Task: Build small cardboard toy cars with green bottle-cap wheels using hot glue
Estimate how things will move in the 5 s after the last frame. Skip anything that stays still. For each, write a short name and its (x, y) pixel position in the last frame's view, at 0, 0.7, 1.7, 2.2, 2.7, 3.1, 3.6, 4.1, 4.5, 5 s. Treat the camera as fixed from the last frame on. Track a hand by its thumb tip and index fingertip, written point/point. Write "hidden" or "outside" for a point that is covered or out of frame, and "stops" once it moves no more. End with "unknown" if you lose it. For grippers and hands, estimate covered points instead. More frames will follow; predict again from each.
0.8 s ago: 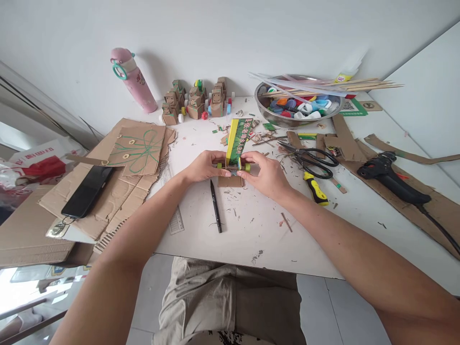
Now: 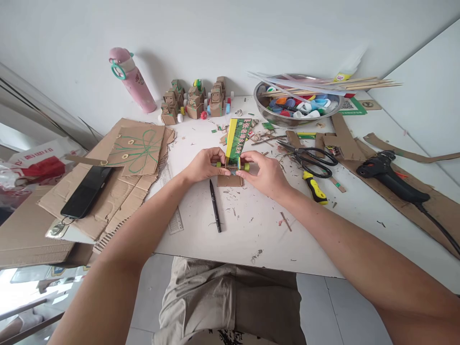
green and yellow cardboard strip: (238, 139) (239, 137) (237, 123) (242, 125) (233, 125) (242, 146) (247, 178) (243, 179) (242, 179) (232, 168)
left hand: (236, 179)/(219, 163) (235, 179)/(220, 164) (238, 153)/(225, 152) (238, 155)/(227, 153) (236, 154)/(222, 154) (235, 156)/(223, 154) (250, 156)/(246, 160) (250, 162)/(245, 147) (251, 161)/(253, 147) (225, 128)/(239, 146)
right hand: (233, 172)/(233, 162) (232, 159)/(235, 161) (233, 154)/(236, 154) (235, 154)/(244, 160) (236, 153)/(238, 156) (235, 153)/(240, 156) (240, 146)/(232, 152) (231, 148)/(243, 163) (231, 150)/(239, 163) (237, 162)/(217, 150)

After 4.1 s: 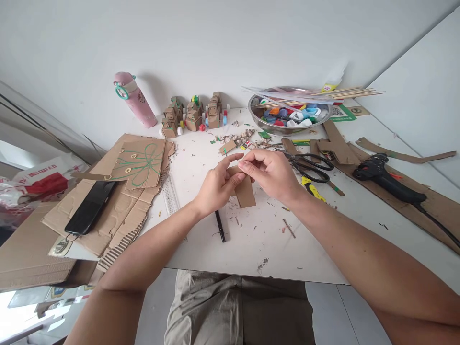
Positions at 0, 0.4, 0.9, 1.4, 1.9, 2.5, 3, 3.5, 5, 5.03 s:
green and yellow cardboard strip: (244, 188) (242, 189) (232, 178) (280, 132) (241, 157) (234, 162) (233, 166) (238, 170) (237, 154) (237, 154)
left hand: (249, 172)/(244, 156) (249, 171)/(251, 157) (224, 141)/(237, 157) (235, 159)/(230, 164) (229, 187)/(232, 166) (229, 190)/(231, 170) (226, 186)/(226, 173) (230, 185)/(230, 171) (238, 166)/(225, 162) (239, 167)/(225, 162)
right hand: (230, 160)/(242, 173) (230, 161)/(239, 173) (236, 172)/(216, 161) (253, 141)/(252, 161) (234, 158)/(250, 172) (230, 161)/(246, 170) (229, 164)/(221, 169) (235, 169)/(220, 168) (238, 161)/(234, 163) (238, 161)/(234, 163)

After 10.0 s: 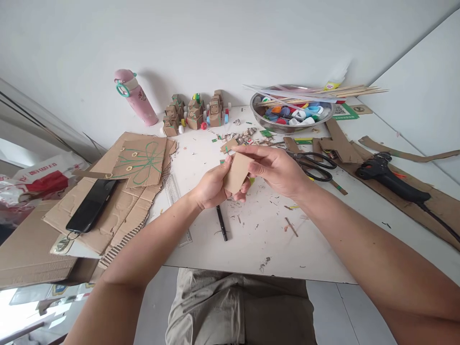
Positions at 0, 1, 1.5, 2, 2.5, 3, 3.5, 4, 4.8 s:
green and yellow cardboard strip: (238, 172) (243, 176) (248, 171) (240, 168) (256, 166) (253, 161) (243, 162) stops
cardboard car chassis with green wheels: (234, 179) (234, 179) (234, 179) (234, 179) (233, 175) (236, 165) (233, 162) stops
left hand: (239, 142)/(249, 177) (257, 171)/(247, 188) (238, 155)/(241, 161) (238, 155)/(232, 164) (233, 181)/(232, 171) (242, 166)/(234, 158) (244, 164)/(235, 158) (245, 165)/(234, 159) (243, 159)/(226, 162)
right hand: (246, 166)/(227, 156) (230, 162)/(243, 168) (243, 154)/(242, 155) (238, 173)/(248, 164) (252, 161)/(263, 154) (250, 158)/(262, 150) (242, 167)/(249, 162) (242, 166)/(247, 164) (238, 164)/(239, 159)

